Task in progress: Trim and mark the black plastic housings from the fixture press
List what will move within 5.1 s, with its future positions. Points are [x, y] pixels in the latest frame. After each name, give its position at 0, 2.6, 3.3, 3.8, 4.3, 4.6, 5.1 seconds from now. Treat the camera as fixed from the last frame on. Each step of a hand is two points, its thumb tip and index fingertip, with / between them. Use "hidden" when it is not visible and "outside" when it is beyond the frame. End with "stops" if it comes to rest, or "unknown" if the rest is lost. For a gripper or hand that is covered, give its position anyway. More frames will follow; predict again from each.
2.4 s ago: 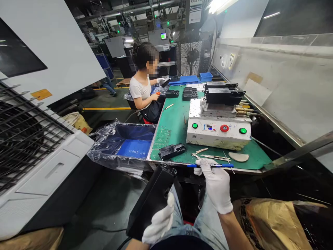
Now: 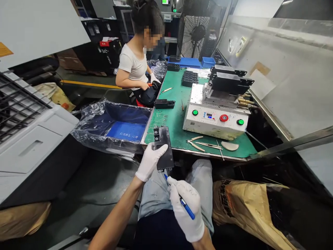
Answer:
blue marker pen: [180, 198] [196, 162] [196, 150] [208, 155] [208, 158] [200, 158] [197, 164]
black plastic housing: [163, 148] hidden [148, 184] [162, 192] [167, 189] [175, 185] [175, 185]
right hand: [174, 188]/[167, 180] [189, 152]/[183, 160] [191, 141]/[183, 150] [203, 145]/[193, 154] [199, 149]/[192, 158] [192, 149]/[184, 158] [188, 154]/[182, 165]

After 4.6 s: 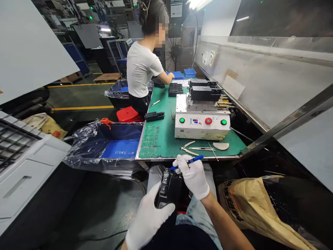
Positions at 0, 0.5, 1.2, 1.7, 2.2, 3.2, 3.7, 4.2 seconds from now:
blue marker pen: [187, 162] [186, 169] [188, 176] [179, 177] [192, 170] [239, 122] [233, 124] hidden
black plastic housing: [169, 194] [170, 194] [166, 192] [165, 188] [158, 158] [155, 115] stops
black plastic housing: [206, 93] [206, 93] [206, 93] [206, 93] [206, 93] [206, 93] [209, 95] [188, 71]
left hand: [170, 203]/[170, 181] [171, 202]/[172, 179] [171, 195]/[170, 177] [169, 191]/[168, 174] [160, 158]/[159, 148] [175, 94]/[172, 95] [210, 100]/[205, 91] [192, 67]/[185, 72]
right hand: [178, 155]/[174, 166] [175, 161]/[172, 173] [176, 169]/[171, 177] [167, 172]/[167, 182] [186, 165]/[179, 166] [237, 121]/[236, 122] [231, 125]/[228, 128] [209, 84]/[214, 72]

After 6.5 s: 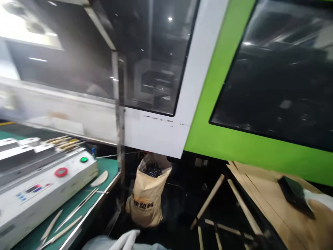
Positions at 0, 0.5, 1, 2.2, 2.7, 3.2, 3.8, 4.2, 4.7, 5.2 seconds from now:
black plastic housing: hidden hidden [135, 191] [11, 136] [5, 137] [5, 137] [5, 137] [5, 137] [15, 137] [7, 144]
black plastic housing: hidden hidden [148, 184] hidden [122, 209] [81, 198] [11, 147] [19, 153] [25, 151] [25, 151]

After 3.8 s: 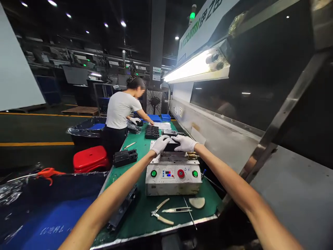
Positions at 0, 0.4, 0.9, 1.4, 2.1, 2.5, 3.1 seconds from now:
cream-handled cutters: [160, 212] [160, 212] [160, 212] [160, 212] [158, 214] [156, 215] [197, 197]
thin metal rod: [190, 213] [190, 213] [190, 213] [190, 213] [188, 204] [192, 245] [200, 207]
right hand: [175, 149]/[171, 136] [172, 142]/[171, 138] [175, 127]/[175, 130] [192, 171]/[190, 165] [190, 219]/[192, 221] outside [205, 213]/[195, 211]

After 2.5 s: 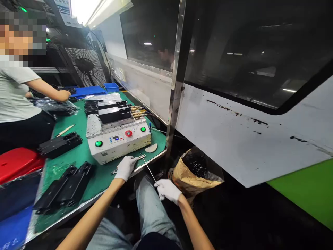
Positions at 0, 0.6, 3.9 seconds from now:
cream-handled cutters: [119, 169] [145, 143] [119, 176]
thin metal rod: [150, 171] [148, 147] [148, 160]
left hand: [139, 159]/[137, 160] [147, 130]/[149, 135] [118, 175]/[119, 180]
right hand: [159, 191]/[155, 189] [148, 148]/[142, 151] [150, 169]/[152, 175]

